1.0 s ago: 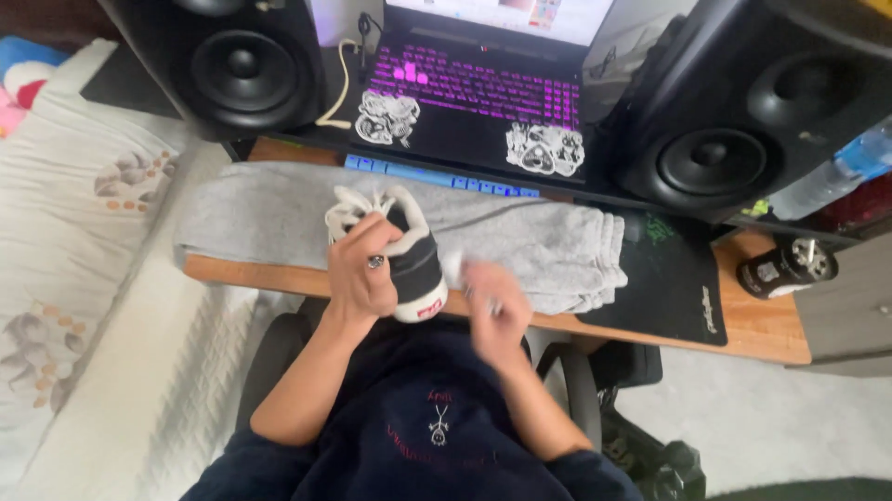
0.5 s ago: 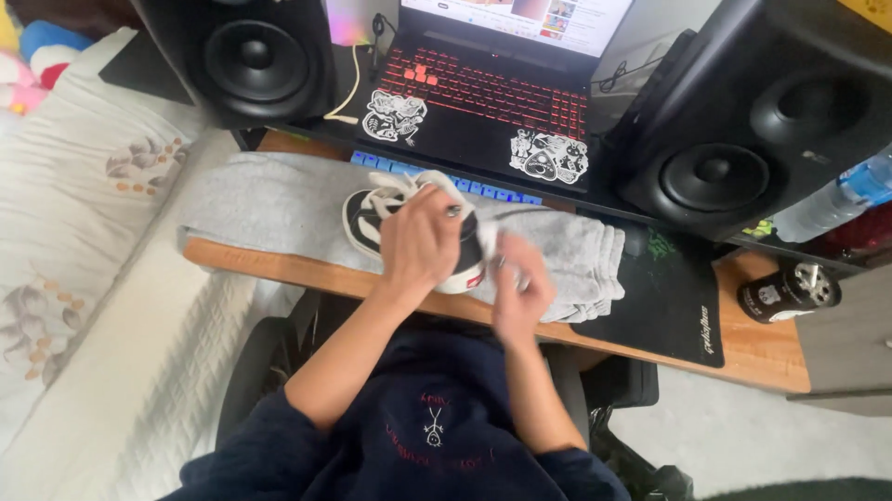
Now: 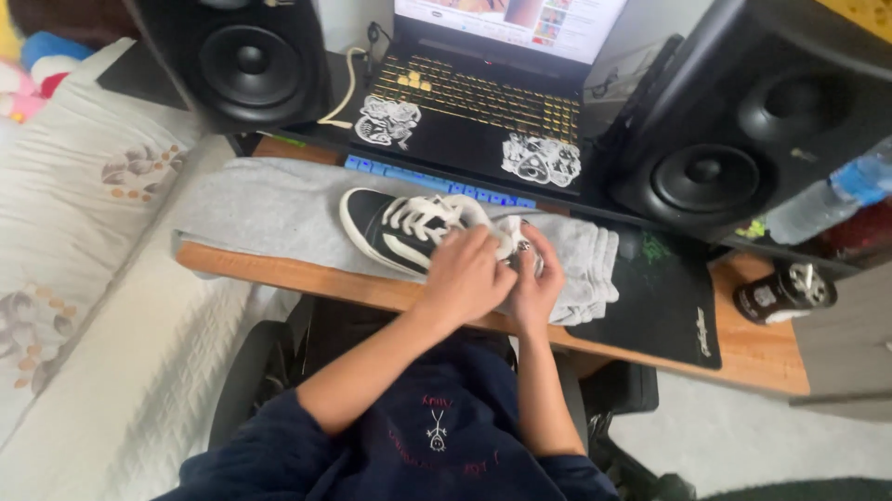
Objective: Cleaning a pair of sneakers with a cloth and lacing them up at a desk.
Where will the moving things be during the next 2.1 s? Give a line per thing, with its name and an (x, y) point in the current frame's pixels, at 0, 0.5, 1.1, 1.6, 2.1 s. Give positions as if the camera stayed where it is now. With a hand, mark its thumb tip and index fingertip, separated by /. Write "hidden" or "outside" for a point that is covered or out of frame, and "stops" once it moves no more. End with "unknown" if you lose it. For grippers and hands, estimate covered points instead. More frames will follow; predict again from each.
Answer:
small white cloth: (510, 234) (533, 259) (522, 243) (499, 260) (491, 252)
left hand: (501, 267)/(489, 256) (472, 267)/(455, 256) (469, 254)/(457, 251) (444, 257)/(444, 233) (450, 242)/(431, 221)
right hand: (526, 250)/(526, 231) (531, 278)/(534, 261) (518, 266)/(517, 252) (496, 285)/(487, 279) (485, 282)/(470, 275)

